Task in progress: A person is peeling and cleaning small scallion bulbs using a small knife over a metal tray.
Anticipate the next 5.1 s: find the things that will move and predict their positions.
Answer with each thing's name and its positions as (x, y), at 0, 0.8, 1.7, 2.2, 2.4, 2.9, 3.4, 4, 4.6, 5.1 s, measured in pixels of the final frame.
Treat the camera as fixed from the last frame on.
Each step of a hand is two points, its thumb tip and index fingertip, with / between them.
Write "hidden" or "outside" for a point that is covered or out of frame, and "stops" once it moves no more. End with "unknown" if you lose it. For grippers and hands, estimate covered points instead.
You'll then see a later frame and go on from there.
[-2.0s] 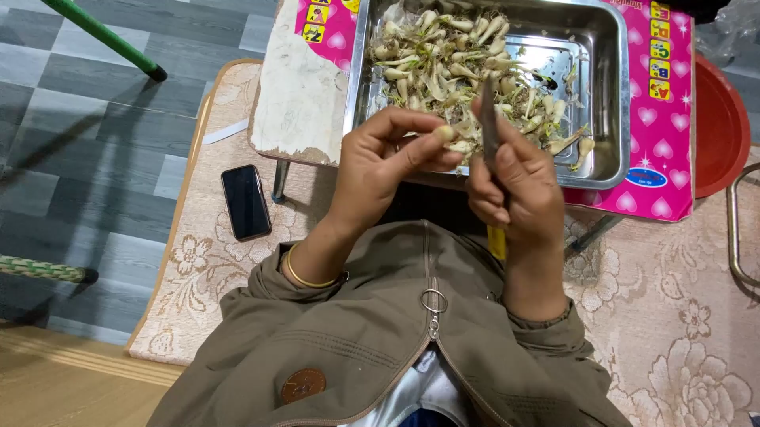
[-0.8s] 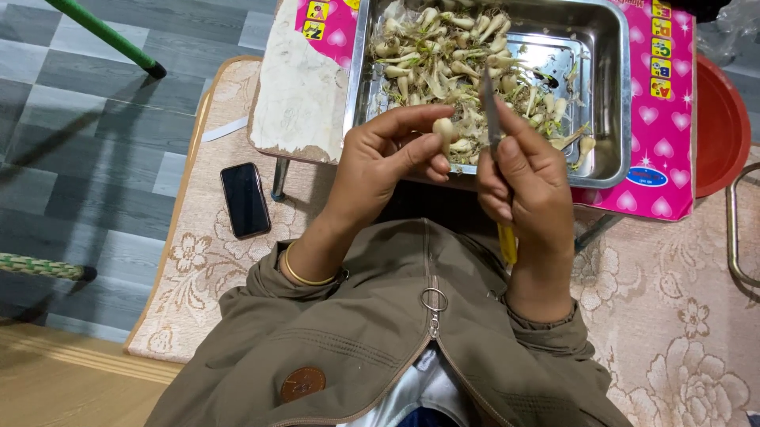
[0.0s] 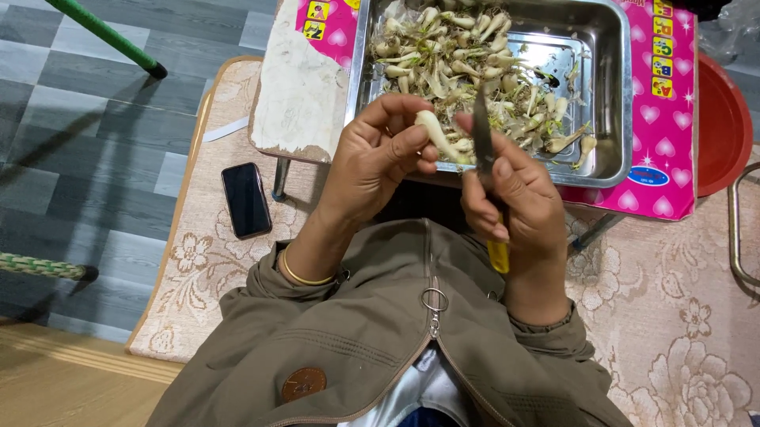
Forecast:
small knife with yellow handle: (488, 178) (521, 157) (485, 172) (516, 150) (495, 175) (502, 181) (520, 143) (515, 154) (502, 153) (473, 157)
pale scallion bulb: (437, 134) (441, 116) (443, 112) (444, 119) (446, 120) (441, 118) (447, 119) (450, 121) (444, 123) (444, 129)
left hand: (421, 131)/(428, 104) (429, 126)/(423, 83) (427, 121)/(427, 121) (426, 125)/(423, 136) (432, 130)/(425, 135) (438, 134)/(428, 116) (435, 135)/(431, 118) (437, 137)/(440, 114) (440, 140)/(426, 96) (443, 135)/(452, 115)
right hand: (500, 163)/(464, 115) (529, 134)/(506, 98) (472, 159)/(460, 111) (525, 133)/(502, 88) (480, 152)/(484, 91) (498, 135)/(494, 132) (524, 131)/(522, 82) (522, 128)/(518, 83) (495, 149)/(486, 101) (473, 161)/(456, 120)

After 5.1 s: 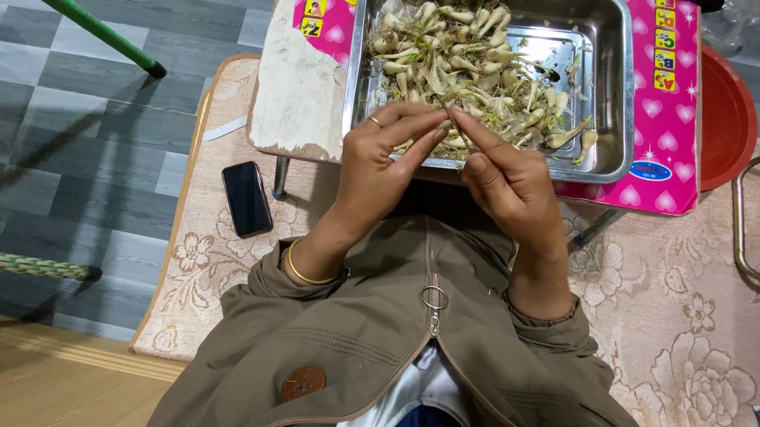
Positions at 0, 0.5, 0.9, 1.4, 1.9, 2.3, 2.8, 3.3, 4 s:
small knife with yellow handle: (473, 154) (459, 158) (490, 134) (518, 126) (715, 151) (696, 148) (605, 137) (581, 144) (530, 153)
pale scallion bulb: (443, 126) (452, 124) (459, 124) (436, 109) hidden hidden hidden hidden hidden
left hand: (443, 132)/(451, 111) (425, 115)/(433, 112) (447, 132)/(451, 113) (432, 111)/(441, 91) (430, 99)/(424, 118) (397, 78)/(384, 83) (399, 127)/(405, 124) (394, 138)/(394, 140) (393, 131)/(397, 123)
right hand: (473, 158)/(455, 117) (453, 160)/(454, 105) (484, 103)/(485, 80) (503, 103)/(499, 103) (747, 57)/(741, 86) (727, 103)/(699, 96) (611, 122)/(579, 101) (589, 124)/(550, 105) (532, 134)/(500, 121)

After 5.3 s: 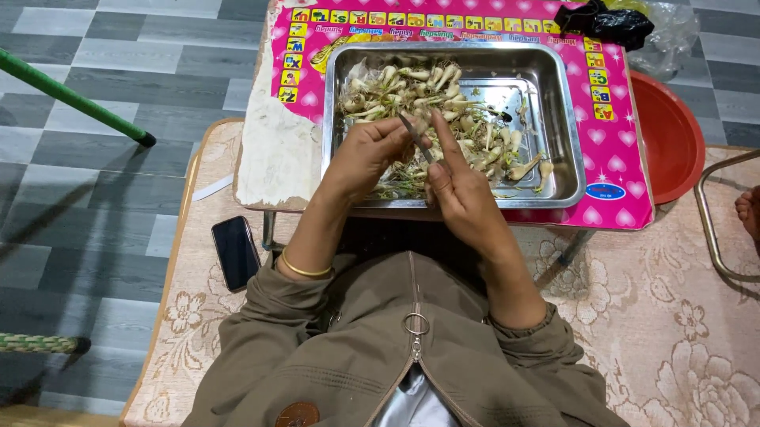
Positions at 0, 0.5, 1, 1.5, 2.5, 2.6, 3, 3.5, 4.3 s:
small knife with yellow handle: (435, 167) (451, 148) (487, 184) (453, 172) (442, 178) (441, 173) (432, 168) (498, 146) (433, 181)
scallion bulb with green sprout: (414, 138) (424, 136) (416, 131) (416, 134) (414, 151) (414, 154) (413, 158) (416, 149) (404, 161)
left hand: (413, 131)/(425, 120) (417, 146)/(426, 133) (407, 144)/(415, 134) (407, 146)/(419, 130) (411, 152)/(414, 132) (411, 154)/(413, 132) (411, 153)/(418, 147) (418, 153)/(423, 142) (410, 158)/(415, 137)
right hand: (434, 168)/(440, 116) (453, 153)/(445, 118) (477, 150)/(473, 118) (445, 165)/(430, 127) (440, 174)/(441, 123) (437, 176)/(430, 128) (433, 175)/(419, 139) (498, 142)/(499, 124) (430, 187)/(420, 139)

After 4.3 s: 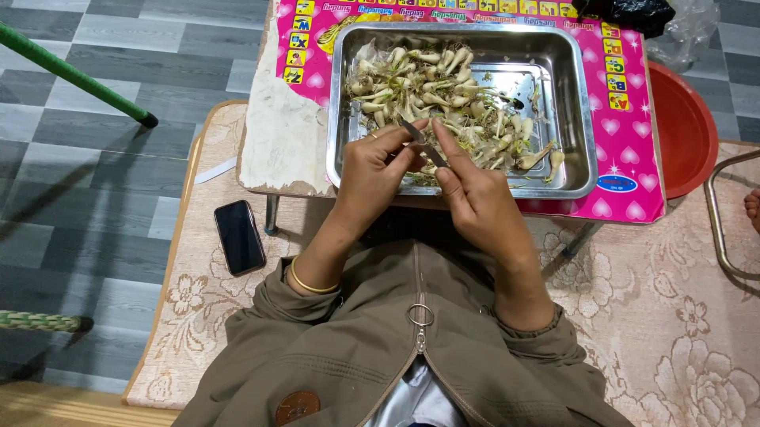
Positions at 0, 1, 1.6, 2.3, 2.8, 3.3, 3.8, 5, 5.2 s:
small knife with yellow handle: (444, 167) (497, 137) (452, 166) (468, 155) (470, 168) (435, 171) (480, 185) (450, 193) (463, 181)
scallion bulb with green sprout: (414, 146) (427, 139) (412, 140) (420, 149) (423, 138) (414, 152) (403, 128) (416, 144) (417, 148)
left hand: (421, 143)/(427, 121) (427, 151)/(428, 123) (415, 148)/(411, 132) (427, 154)/(417, 148) (419, 145)/(423, 122) (415, 151)/(418, 140) (402, 132)/(404, 123) (407, 143)/(427, 128) (408, 145)/(427, 131)
right hand: (442, 173)/(433, 122) (496, 134)/(522, 95) (453, 169)/(450, 123) (465, 155)/(456, 116) (464, 164)/(466, 114) (436, 176)/(423, 132) (476, 150)/(469, 137) (448, 196)/(426, 159) (462, 181)/(450, 137)

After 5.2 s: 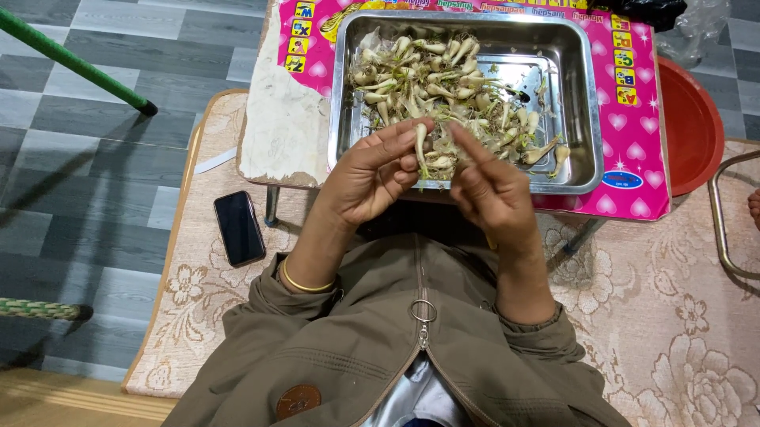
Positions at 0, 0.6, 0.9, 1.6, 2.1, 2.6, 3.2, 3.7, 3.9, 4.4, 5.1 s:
small knife with yellow handle: (468, 174) (468, 175) (459, 194) (450, 201) (452, 197) (449, 193) (452, 196) (455, 186) (502, 176) (467, 161) (459, 165)
scallion bulb with green sprout: (420, 140) (422, 145) (421, 152) (411, 150) (399, 142) (400, 142) (395, 137) (403, 144) (409, 133) (431, 152) (428, 154)
left hand: (411, 137)/(431, 123) (411, 138)/(434, 125) (411, 146)/(425, 133) (404, 143)/(409, 131) (394, 128)/(399, 131) (395, 128)/(398, 125) (388, 124)/(387, 117) (397, 130)/(399, 124) (399, 126)/(410, 116) (421, 145)/(430, 127) (435, 164)/(436, 138)
right hand: (467, 174)/(456, 129) (469, 181)/(461, 126) (460, 201)/(432, 156) (456, 209)/(425, 169) (450, 207)/(433, 157) (446, 200)/(429, 150) (446, 202)/(437, 149) (451, 192)/(447, 136) (470, 174)/(463, 144) (429, 164)/(433, 162) (423, 165)/(424, 167)

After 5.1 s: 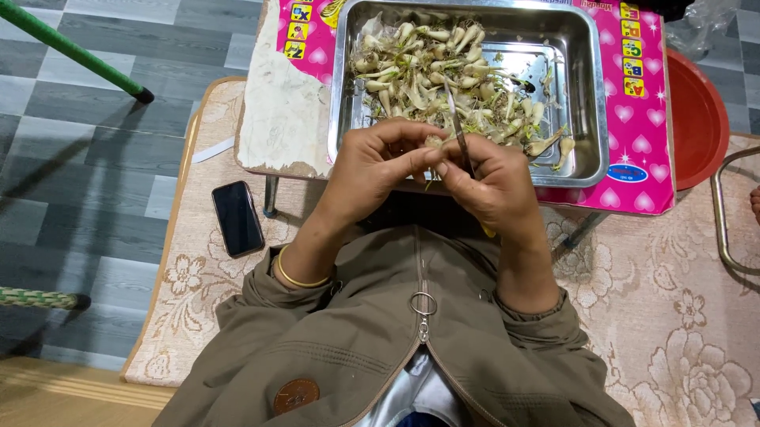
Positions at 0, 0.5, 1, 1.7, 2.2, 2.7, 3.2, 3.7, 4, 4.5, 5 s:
small knife with yellow handle: (465, 158) (468, 154) (454, 150) (459, 153) (460, 143) (489, 122) (464, 167) (460, 167) (454, 173) (456, 175) (451, 182)
scallion bulb with green sprout: (433, 146) (435, 139) (428, 138) (428, 141) (436, 126) (444, 109) (434, 122) (436, 126) (428, 125) (428, 131) (426, 133)
left hand: (442, 156)/(442, 129) (437, 147)/(444, 120) (430, 144)/(434, 125) (430, 144)/(426, 137) (402, 146)/(403, 143) (439, 121)/(444, 101) (431, 129)/(430, 110) (425, 128)/(431, 111) (427, 130)/(426, 115) (420, 131)/(428, 116) (420, 131)/(424, 114)
right hand: (428, 157)/(429, 159) (439, 150)/(440, 153) (439, 144)/(440, 145) (438, 152)/(442, 147) (446, 158)/(452, 145) (461, 125)/(457, 126) (465, 155)/(447, 104) (470, 153)/(449, 113) (464, 158)/(442, 121) (469, 159)/(446, 117) (455, 170)/(435, 118)

